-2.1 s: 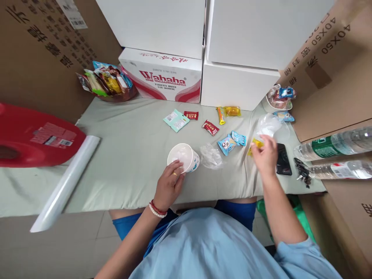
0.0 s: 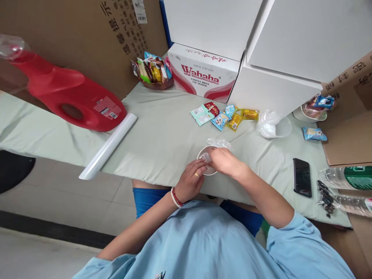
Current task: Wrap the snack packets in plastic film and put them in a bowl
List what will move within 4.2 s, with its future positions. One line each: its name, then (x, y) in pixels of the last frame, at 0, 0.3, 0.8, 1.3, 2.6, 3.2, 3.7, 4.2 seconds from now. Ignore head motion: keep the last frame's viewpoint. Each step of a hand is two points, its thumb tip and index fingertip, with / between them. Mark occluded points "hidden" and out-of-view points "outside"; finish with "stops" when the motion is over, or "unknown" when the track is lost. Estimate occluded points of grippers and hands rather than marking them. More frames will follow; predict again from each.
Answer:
white paper cup with blue print: (208, 160) (204, 161) (206, 167) (204, 172) (204, 171) (249, 179) (324, 103) (307, 106)
white plastic-wrapped bundle: (206, 159) (202, 162) (203, 168) (203, 167) (273, 123) stops
left hand: (203, 175)/(210, 171) (196, 177)/(201, 171) (194, 178)/(201, 174) (194, 174)/(196, 165) (176, 160)/(176, 155) (168, 164)/(169, 160) (170, 167)/(171, 163) (154, 128)/(158, 128)
right hand: (209, 161)/(208, 156) (205, 165)/(202, 158) (209, 169)/(203, 165) (207, 172)/(206, 161) unknown

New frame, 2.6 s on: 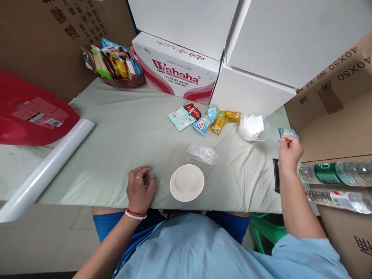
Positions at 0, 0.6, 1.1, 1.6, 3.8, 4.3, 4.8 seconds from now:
white paper cup with blue print: (187, 183) (234, 190) (297, 107) (282, 109) stops
translucent pink bowl: (120, 78) (120, 78) (120, 78) (120, 78) hidden (224, 200) (332, 145)
bunch of assorted snack packets: (113, 62) (113, 62) (113, 62) (113, 62) hidden (185, 113) (185, 113)
left hand: (152, 175)/(151, 170) (140, 182)/(142, 177) (143, 184)/(145, 179) (118, 139)/(125, 138) unknown

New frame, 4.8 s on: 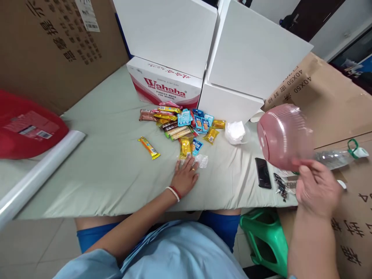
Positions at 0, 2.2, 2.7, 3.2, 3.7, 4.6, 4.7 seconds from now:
clear plastic film sheet: (198, 161) (198, 161) (198, 161) (198, 161) (180, 187) (180, 194) (187, 193)
translucent pink bowl: (285, 137) (259, 141) stops
left hand: (198, 173)/(201, 164) (175, 184)/(183, 174) (176, 185)/(184, 175) (177, 185)/(183, 178) (180, 176)/(184, 169) (182, 180)/(182, 186) (187, 181)/(186, 188)

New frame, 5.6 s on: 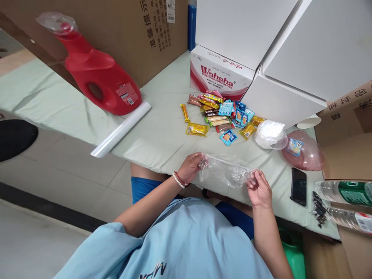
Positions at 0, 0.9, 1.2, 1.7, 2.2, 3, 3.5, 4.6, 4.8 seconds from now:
clear plastic film sheet: (226, 173) (219, 165) (224, 160) (225, 165) (224, 165) (226, 167) (224, 171) (225, 165) (225, 165)
left hand: (206, 154)/(204, 159) (201, 141)/(201, 144) (215, 163)/(218, 163) (213, 173)/(212, 157) (208, 182)/(212, 159) (204, 184)/(210, 157) (202, 183)/(209, 156) (203, 164)/(199, 165) (203, 166)/(200, 166)
right hand: (256, 172)/(256, 173) (217, 180)/(210, 172) (215, 180)/(209, 170) (237, 188)/(234, 185) (238, 161)/(238, 162) (235, 192)/(231, 188) (228, 176)/(223, 172) (217, 177)/(214, 168) (217, 178)/(213, 170)

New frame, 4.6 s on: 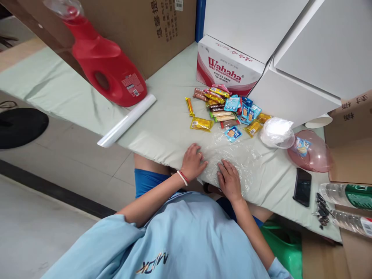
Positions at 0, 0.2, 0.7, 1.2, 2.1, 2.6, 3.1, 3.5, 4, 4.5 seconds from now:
brown snack packet with red ends: (229, 123) (229, 123) (229, 123) (229, 123) (239, 129) (228, 156) (231, 158) (243, 162) (229, 159) (239, 154)
left hand: (206, 159)/(202, 160) (206, 161)/(203, 161) (217, 157)/(218, 152) (216, 158)/(218, 145) (216, 157)/(217, 144) (216, 157)/(217, 144) stops
right hand: (219, 173)/(217, 164) (219, 174)/(216, 166) (219, 175)/(216, 166) (236, 184)/(232, 177) (244, 126)/(249, 129) (240, 162)/(243, 165) (233, 165)/(232, 153) (243, 158)/(236, 158) (234, 159)/(236, 152) (241, 163)/(239, 152)

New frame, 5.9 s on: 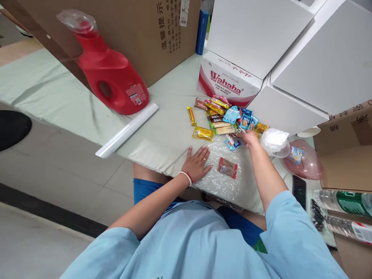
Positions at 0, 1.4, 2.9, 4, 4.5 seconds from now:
clear plastic film sheet: (224, 175) (224, 175) (225, 174) (232, 167) (235, 166)
left hand: (212, 166)/(212, 151) (212, 165)/(212, 152) (193, 187)/(199, 178) (213, 166)/(217, 163) (226, 170)/(230, 167)

